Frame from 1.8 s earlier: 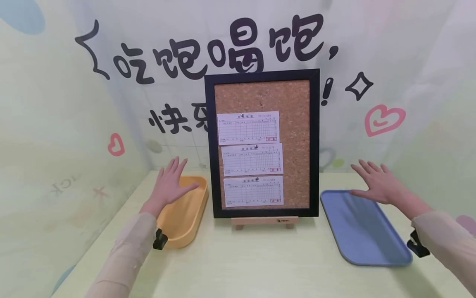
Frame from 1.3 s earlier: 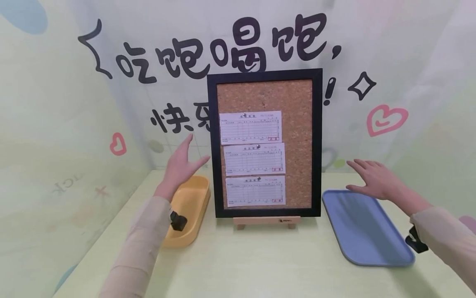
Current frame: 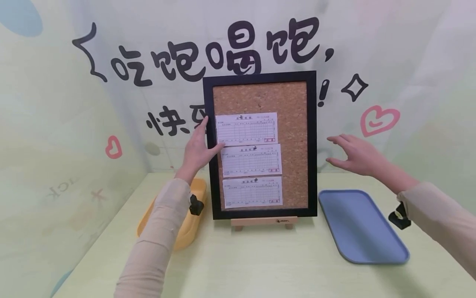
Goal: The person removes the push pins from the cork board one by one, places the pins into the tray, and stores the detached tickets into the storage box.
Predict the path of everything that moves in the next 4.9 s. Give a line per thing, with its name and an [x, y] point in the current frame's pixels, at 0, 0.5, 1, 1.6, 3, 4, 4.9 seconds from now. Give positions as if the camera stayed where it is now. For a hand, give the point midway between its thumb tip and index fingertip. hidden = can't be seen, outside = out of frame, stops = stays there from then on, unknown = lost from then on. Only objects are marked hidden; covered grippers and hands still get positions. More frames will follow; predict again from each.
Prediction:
right hand: [321, 151] [301, 142] [275, 129] [250, 119] [234, 114] stops

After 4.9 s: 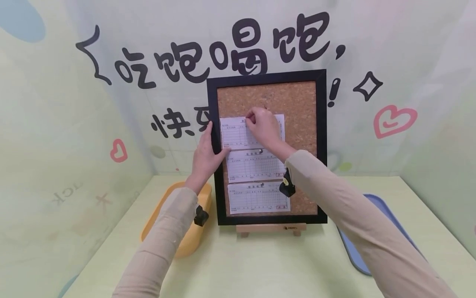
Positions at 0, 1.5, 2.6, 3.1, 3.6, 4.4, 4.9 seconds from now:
small dark push pin: [246, 119] [246, 119] [246, 118] [248, 120] [260, 122] [270, 127] [269, 127]
right hand: [240, 118] [240, 119] [240, 119] [242, 120] [253, 123] [262, 129] [263, 130]

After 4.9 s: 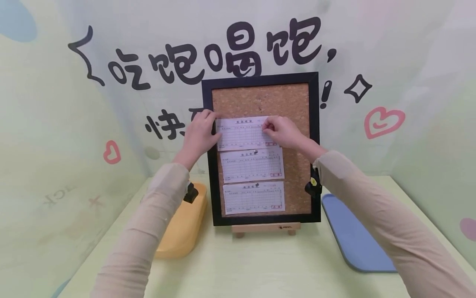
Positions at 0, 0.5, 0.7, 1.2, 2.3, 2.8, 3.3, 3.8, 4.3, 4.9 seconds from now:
white paper ticket: [248, 133] [247, 134] [248, 134] [248, 134] [245, 130] [229, 127] [209, 140] [192, 170] [181, 186] [173, 200]
small dark push pin: [263, 128] [263, 129] [263, 129] [262, 128] [263, 129] [276, 141] [290, 157] [313, 175] [326, 187] [331, 199]
left hand: [213, 124] [213, 123] [214, 124] [214, 126] [210, 124] [190, 126] [171, 140] [156, 172] [144, 193] [139, 210]
right hand: [257, 131] [257, 131] [257, 131] [256, 130] [257, 131] [269, 144] [285, 159] [307, 179] [319, 191] [324, 201]

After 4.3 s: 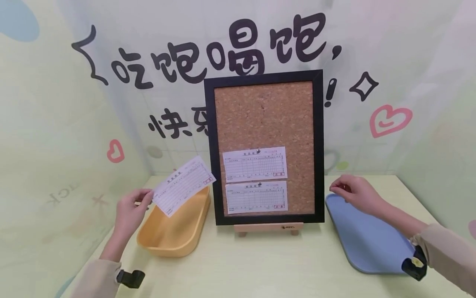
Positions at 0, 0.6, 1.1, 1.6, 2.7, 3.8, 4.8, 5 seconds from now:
white paper ticket: [184, 185] [174, 198] [171, 205] [180, 213] [180, 220] [183, 215] stops
small dark push pin: [330, 187] [336, 200] [344, 210] [349, 218] [345, 232] stops
left hand: [147, 193] [142, 209] [145, 217] [159, 218] [164, 227] [170, 219] [212, 175] [214, 171]
right hand: [323, 191] [328, 202] [338, 213] [344, 220] [342, 230] [342, 228] [318, 183] [309, 178]

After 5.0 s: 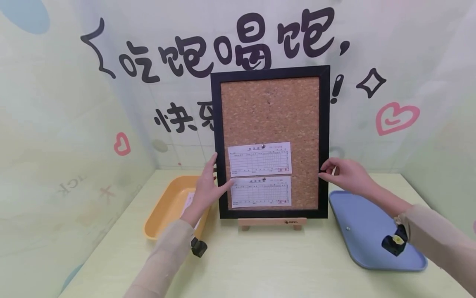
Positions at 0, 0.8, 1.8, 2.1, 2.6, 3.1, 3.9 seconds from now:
left hand: [219, 166] [223, 156] stops
right hand: [313, 175] [276, 157] [259, 146] stops

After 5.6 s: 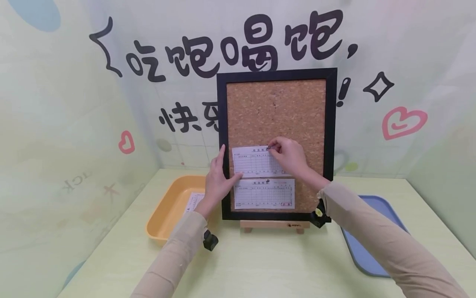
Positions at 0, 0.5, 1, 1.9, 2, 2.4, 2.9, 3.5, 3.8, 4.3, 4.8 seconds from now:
small dark push pin: [269, 147] [268, 148] [268, 148] [269, 148] [270, 148] [273, 152] [280, 154] [282, 157] stops
left hand: [226, 159] [227, 158] [227, 158] [227, 159] [227, 159] [226, 159] [226, 159] [224, 156] [222, 151] [226, 149] [231, 151]
right hand: [262, 148] [263, 148] [262, 149] [263, 150] [264, 151] [267, 153] [273, 157] [276, 159] stops

